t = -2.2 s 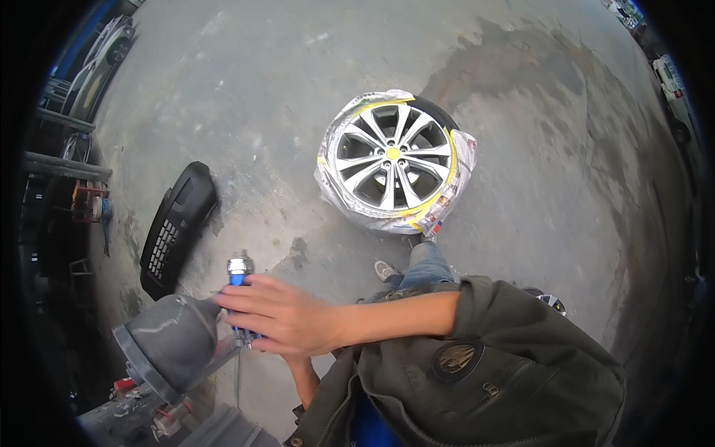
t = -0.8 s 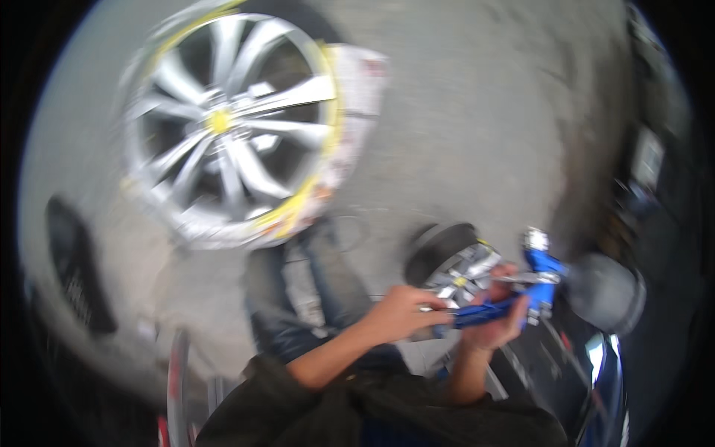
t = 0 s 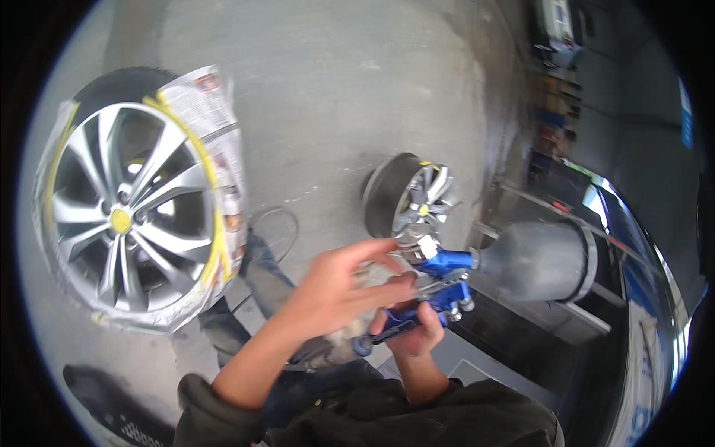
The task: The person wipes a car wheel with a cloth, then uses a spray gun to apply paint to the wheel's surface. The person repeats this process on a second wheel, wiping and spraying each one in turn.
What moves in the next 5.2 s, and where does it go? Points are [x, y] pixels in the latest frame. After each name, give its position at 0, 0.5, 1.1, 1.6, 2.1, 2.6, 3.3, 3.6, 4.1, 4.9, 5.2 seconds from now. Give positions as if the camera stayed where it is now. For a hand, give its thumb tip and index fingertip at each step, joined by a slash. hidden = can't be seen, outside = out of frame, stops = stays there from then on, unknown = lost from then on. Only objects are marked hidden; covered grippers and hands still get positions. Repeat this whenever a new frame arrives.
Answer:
blue spray gun with gray cup: [460, 268] [462, 239] [432, 238] [351, 219] [182, 328] [148, 341] [143, 329] [154, 326] [165, 312] [169, 307] [166, 304]
beige wiping cloth: [355, 324] [417, 260] [384, 271] [269, 331] [206, 359] [181, 364] [147, 357] [159, 354] [181, 352] [104, 349] [91, 340]
gray air hose: [279, 212] [234, 355] [220, 357] [235, 366] [195, 400] [170, 399] [162, 389] [168, 390] [179, 392] [166, 378] [165, 378]
left hand: [405, 292]/[400, 249] [436, 199]/[424, 218] [399, 198]/[389, 217] [259, 303]/[254, 293] [190, 344]/[192, 337] [164, 346]/[169, 344] [130, 333]/[133, 337] [147, 336]/[145, 335] [181, 355]/[175, 343] [110, 320]/[108, 314] [99, 313]/[97, 304]
right hand: [432, 311]/[401, 286] [446, 262]/[424, 249] [418, 267]/[398, 252] [336, 254]/[328, 236] [192, 364]/[195, 343] [161, 374]/[167, 353] [155, 362]/[163, 342] [164, 360]/[169, 338] [176, 349]/[179, 328] [179, 345]/[180, 323] [176, 343]/[179, 321]

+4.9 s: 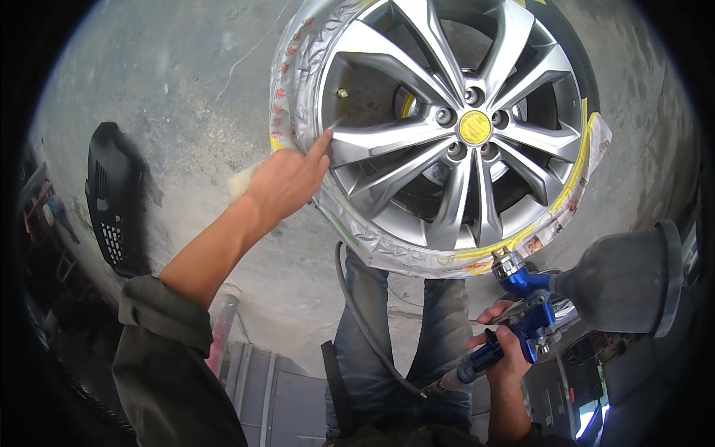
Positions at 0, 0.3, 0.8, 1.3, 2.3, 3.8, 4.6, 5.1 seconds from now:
blue spray gun with gray cup: [541, 293] [542, 288] [546, 285] [556, 279] [574, 283] [575, 286] [572, 290] [578, 296]
beige wiping cloth: [242, 182] [231, 152] [235, 173] [310, 36] [388, 56] [331, 59] [348, 111] [316, 129]
gray air hose: [360, 321] [359, 320] [361, 316] [367, 320] [396, 361] [386, 326] [387, 327] [395, 331]
left hand: [303, 169]/[306, 160] [294, 145]/[302, 133] [294, 171]/[305, 156] [305, 56]/[302, 21] [422, 86]/[411, 51] [313, 97]/[337, 74] [374, 136]/[373, 119] [331, 170]/[348, 136]
right hand: [503, 328]/[503, 303] [504, 325]/[504, 301] [507, 323]/[508, 296] [519, 320]/[519, 293] [538, 320]/[533, 298] [542, 320]/[536, 299] [535, 326]/[533, 301] [543, 328]/[536, 308]

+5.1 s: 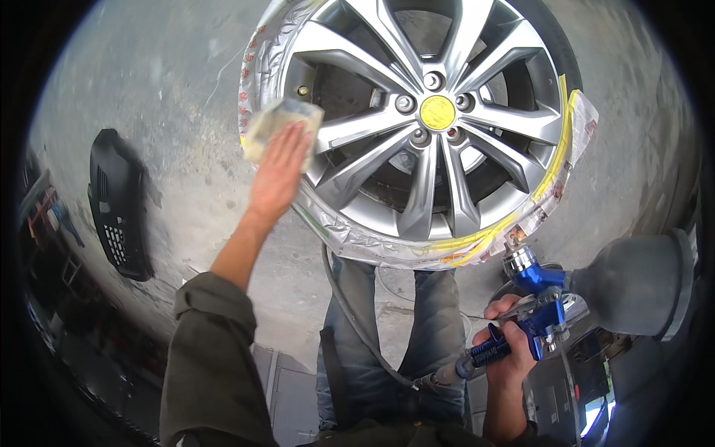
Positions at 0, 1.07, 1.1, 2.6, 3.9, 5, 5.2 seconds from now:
blue spray gun with gray cup: [553, 288] [569, 301] [570, 303] [579, 302] [571, 322] [621, 270] [638, 263]
beige wiping cloth: [284, 127] [403, 167] [411, 166] [384, 208] [434, 223] [504, 179] [534, 175]
gray air hose: [351, 318] [409, 376] [411, 376] [438, 351] [467, 373] [553, 356] [549, 359]
left hand: [300, 165]/[314, 131] [427, 198]/[425, 165] [429, 195]/[428, 163] [407, 225]/[401, 203] [456, 235]/[446, 216] [522, 168]/[501, 154] [558, 201]/[559, 175]
right hand: [511, 323]/[506, 300] [532, 331]/[532, 308] [532, 331]/[532, 308] [547, 332]/[544, 311] [547, 346]/[552, 328] [606, 297]/[604, 281] [621, 288]/[619, 274]

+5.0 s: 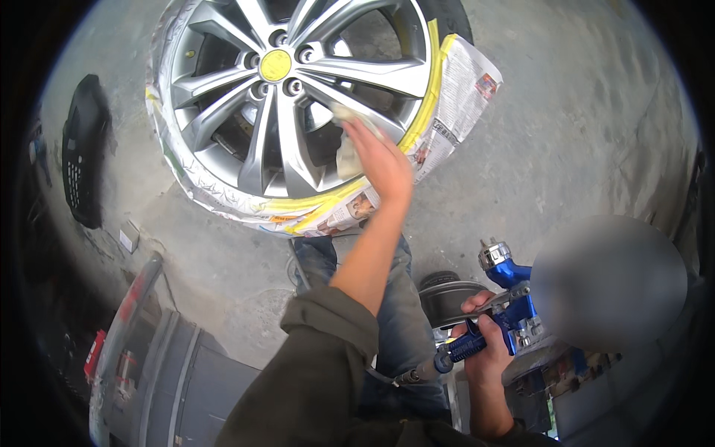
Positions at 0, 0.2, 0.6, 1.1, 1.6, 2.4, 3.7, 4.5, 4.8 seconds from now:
blue spray gun with gray cup: [517, 284] [550, 278] [544, 277] [534, 281] [543, 256] [155, 22] [141, 80] [174, 86] [157, 96]
beige wiping cloth: [352, 145] [408, 152] [286, 145] [382, 126] [317, 222] [261, 318] hidden [268, 336] [267, 338]
gray air hose: [378, 377] [370, 379] [355, 383] [376, 380] [314, 323] [215, 321] [231, 291] [230, 306] [226, 307]
left hand: [376, 134]/[353, 118] [441, 187]/[443, 155] [287, 138]/[272, 111] [421, 162]/[425, 132] [296, 276]/[294, 268] [256, 310]/[258, 304] [285, 300]/[286, 290] [270, 314]/[269, 307] [269, 315]/[268, 308]
right hand: [484, 319]/[487, 296] [514, 311]/[514, 290] [505, 319]/[504, 297] [499, 318]/[498, 295] [505, 289]/[514, 262] [145, 98]/[177, 88] [144, 120]/[159, 113] [173, 123]/[190, 116] [157, 126]/[173, 127]

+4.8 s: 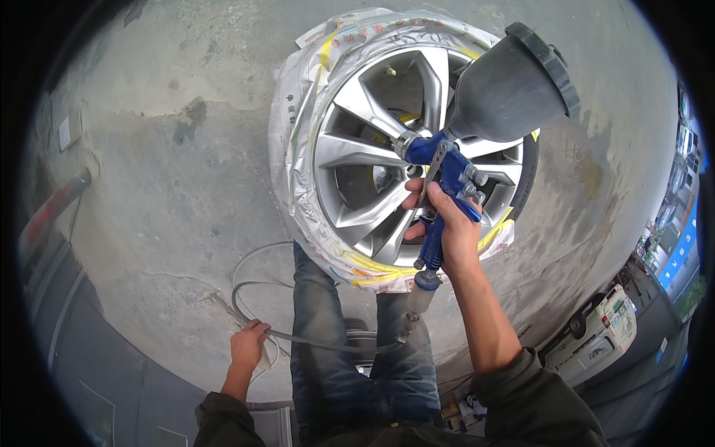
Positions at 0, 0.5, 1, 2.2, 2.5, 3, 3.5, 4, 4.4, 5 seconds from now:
blue spray gun with gray cup: [447, 151] [456, 155] [436, 129] [520, 257] [555, 277] [459, 325] outside outside outside outside
beige wiping cloth: [261, 359] [262, 357] hidden hidden hidden hidden hidden outside outside outside
gray air hose: [304, 341] [302, 338] [345, 334] [364, 346] [410, 359] [383, 389] outside outside outside outside
left hand: [267, 336]/[268, 329] [267, 335]/[268, 327] [317, 337]/[317, 327] [320, 329]/[323, 321] [380, 339]/[379, 332] [470, 367]/[456, 354] outside outside outside outside
right hand: [435, 181]/[419, 179] [443, 182]/[429, 178] [430, 167]/[421, 163] [504, 293]/[494, 275] [535, 312]/[527, 292] [455, 371]/[448, 358] outside outside outside outside

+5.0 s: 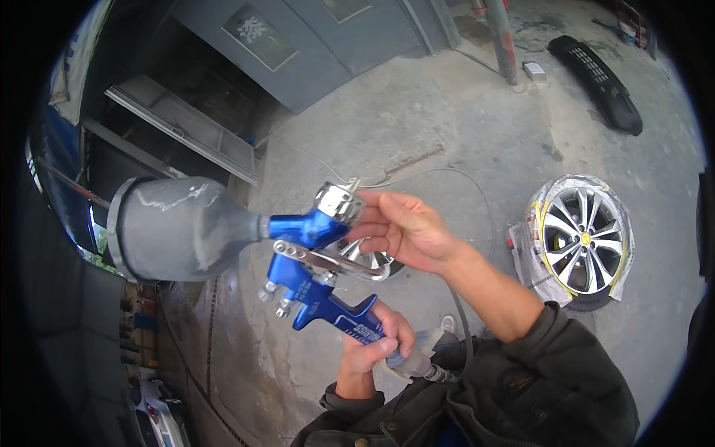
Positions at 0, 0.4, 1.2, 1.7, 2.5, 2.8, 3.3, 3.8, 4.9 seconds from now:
blue spray gun with gray cup: [287, 240] [277, 246] [346, 243] [354, 235] [395, 211] [453, 209] [430, 209] [372, 227] [368, 236]
beige wiping cloth: [420, 346] [416, 340] hidden hidden [455, 332] [432, 335] [405, 337] [382, 339] [322, 309]
gray air hose: [463, 318] [461, 310] [434, 291] [451, 332] [465, 320] [400, 298] [388, 309] [326, 309] [345, 289]
left hand: [391, 345]/[387, 328] [380, 339]/[376, 323] [421, 324]/[415, 316] [432, 305]/[430, 299] [458, 287]/[455, 286] [471, 286]/[460, 278] [461, 286]/[445, 276] [391, 313]/[381, 297] [321, 303]/[322, 307]
right hand: [385, 197]/[345, 198] [407, 180]/[359, 186] [359, 197]/[362, 216] [336, 236]/[326, 177] [383, 187]/[366, 113] [468, 188]/[457, 166] [428, 267]/[439, 238] [369, 249]/[373, 239] [362, 250]/[363, 251]

